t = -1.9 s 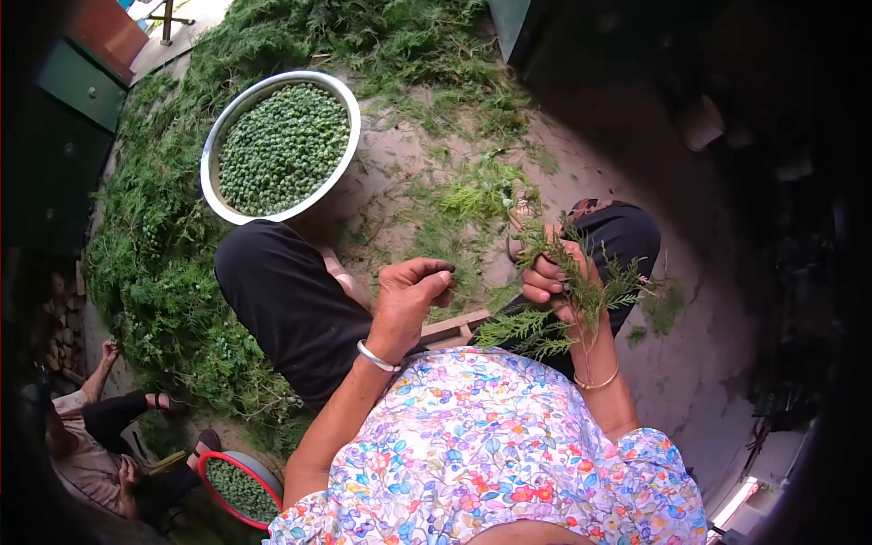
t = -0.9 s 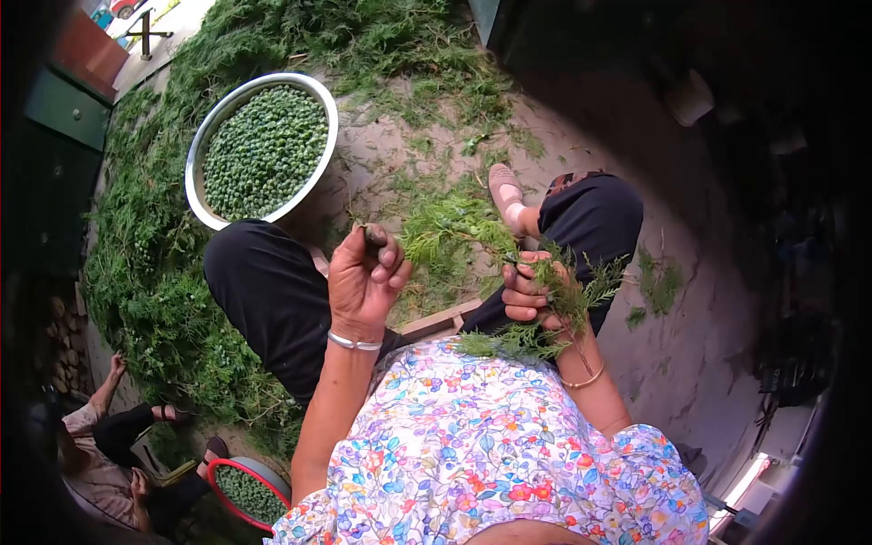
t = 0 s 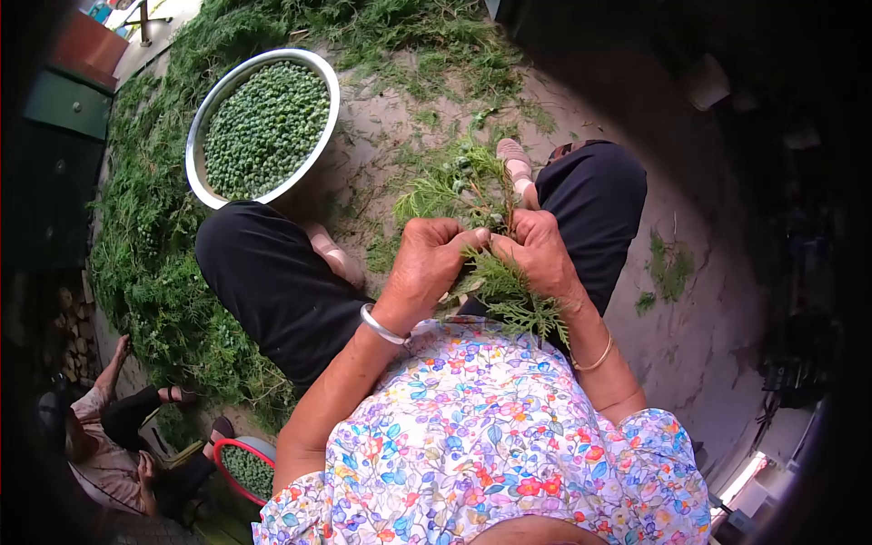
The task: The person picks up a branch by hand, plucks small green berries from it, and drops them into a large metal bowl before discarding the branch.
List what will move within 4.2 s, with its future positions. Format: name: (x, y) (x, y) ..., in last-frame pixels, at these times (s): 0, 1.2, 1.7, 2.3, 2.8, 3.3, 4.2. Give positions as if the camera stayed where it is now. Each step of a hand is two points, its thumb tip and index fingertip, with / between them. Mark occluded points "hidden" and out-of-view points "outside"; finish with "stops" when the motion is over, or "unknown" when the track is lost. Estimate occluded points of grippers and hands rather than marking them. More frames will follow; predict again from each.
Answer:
green cypress branch: (490, 238) (439, 75) (463, 54) (442, 59) (431, 64) (432, 64) (425, 74)
left hand: (480, 231)/(477, 252) (368, 79)/(359, 71) (380, 42)/(383, 42) (403, 63)/(404, 74) (405, 71)/(405, 75) (404, 49)/(406, 53) (412, 68)/(408, 75)
right hand: (488, 238)/(499, 247) (427, 57)/(427, 80) (446, 57)/(448, 63) (421, 71)/(425, 76) (426, 75)/(430, 83) (428, 73)/(426, 82) (426, 78)/(435, 85)

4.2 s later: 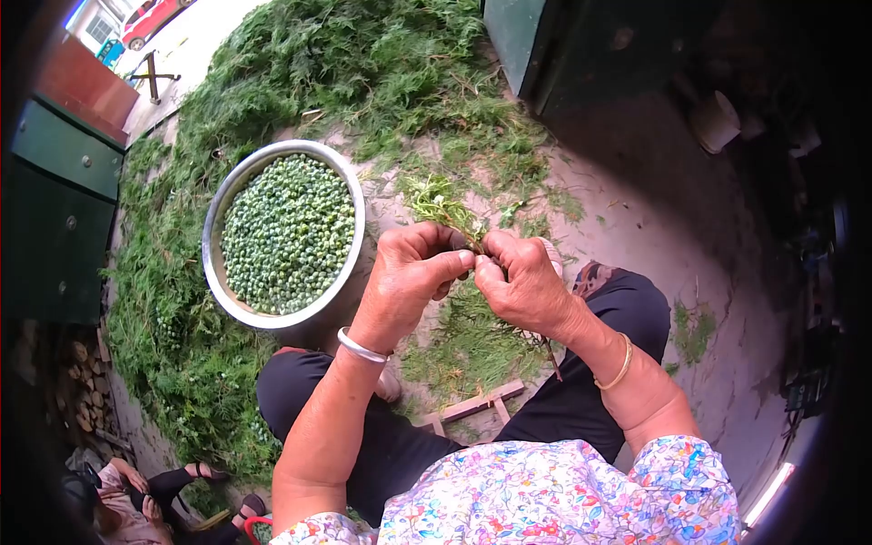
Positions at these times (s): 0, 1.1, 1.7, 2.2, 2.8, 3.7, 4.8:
green cypress branch: (484, 256) (479, 255) (492, 252) (489, 252) (489, 264) (462, 263) (484, 264)
handful of small green berries: hidden (378, 256) (379, 225) (374, 248) (412, 215) hidden (346, 234)
left hand: (470, 253)/(464, 257) (382, 223)/(390, 227) (371, 218)/(381, 207) (379, 212)/(383, 209) (411, 221)/(413, 223) (449, 258)/(450, 242) (338, 215)/(343, 204)
right hand: (484, 262)/(493, 266) (491, 259)/(504, 271) (503, 250)/(521, 265) (505, 258)/(514, 267) (494, 266)/(505, 277) (480, 286)/(474, 256) (498, 252)/(511, 262)

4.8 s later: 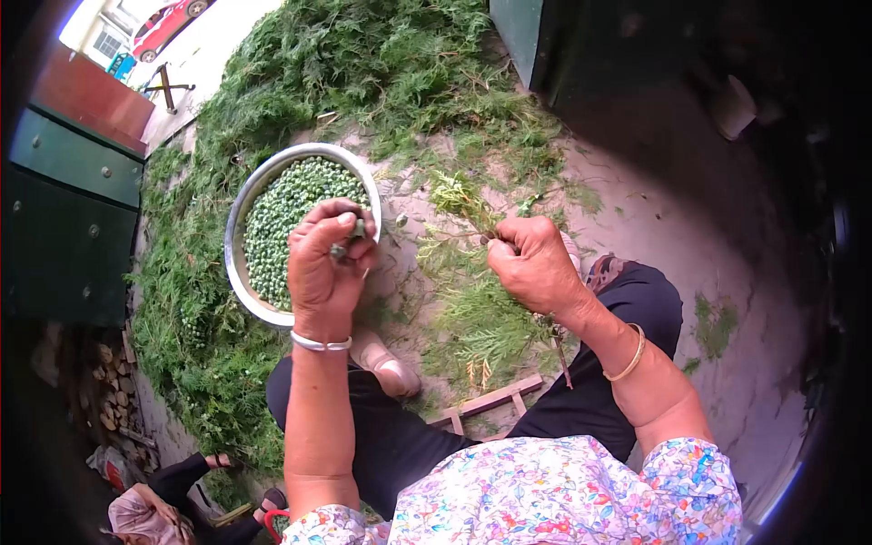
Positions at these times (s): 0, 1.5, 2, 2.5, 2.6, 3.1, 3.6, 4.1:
green cypress branch: (486, 259) (512, 216) (557, 203) (556, 201) (560, 200) (547, 211) (554, 198) (514, 185)
left hand: (342, 217)/(346, 206) (500, 269)/(504, 254) (413, 269)/(418, 261) (490, 287)/(478, 273) (489, 288)/(477, 276) (515, 333)/(511, 319) (488, 303)/(499, 291) (390, 233)/(401, 228)
right hand: (500, 247)/(514, 256) (511, 204)/(495, 207) (555, 161)/(531, 162) (552, 158)/(531, 157) (556, 158)/(533, 159) (542, 175)/(516, 180) (545, 162)/(530, 158) (538, 157)/(535, 169)

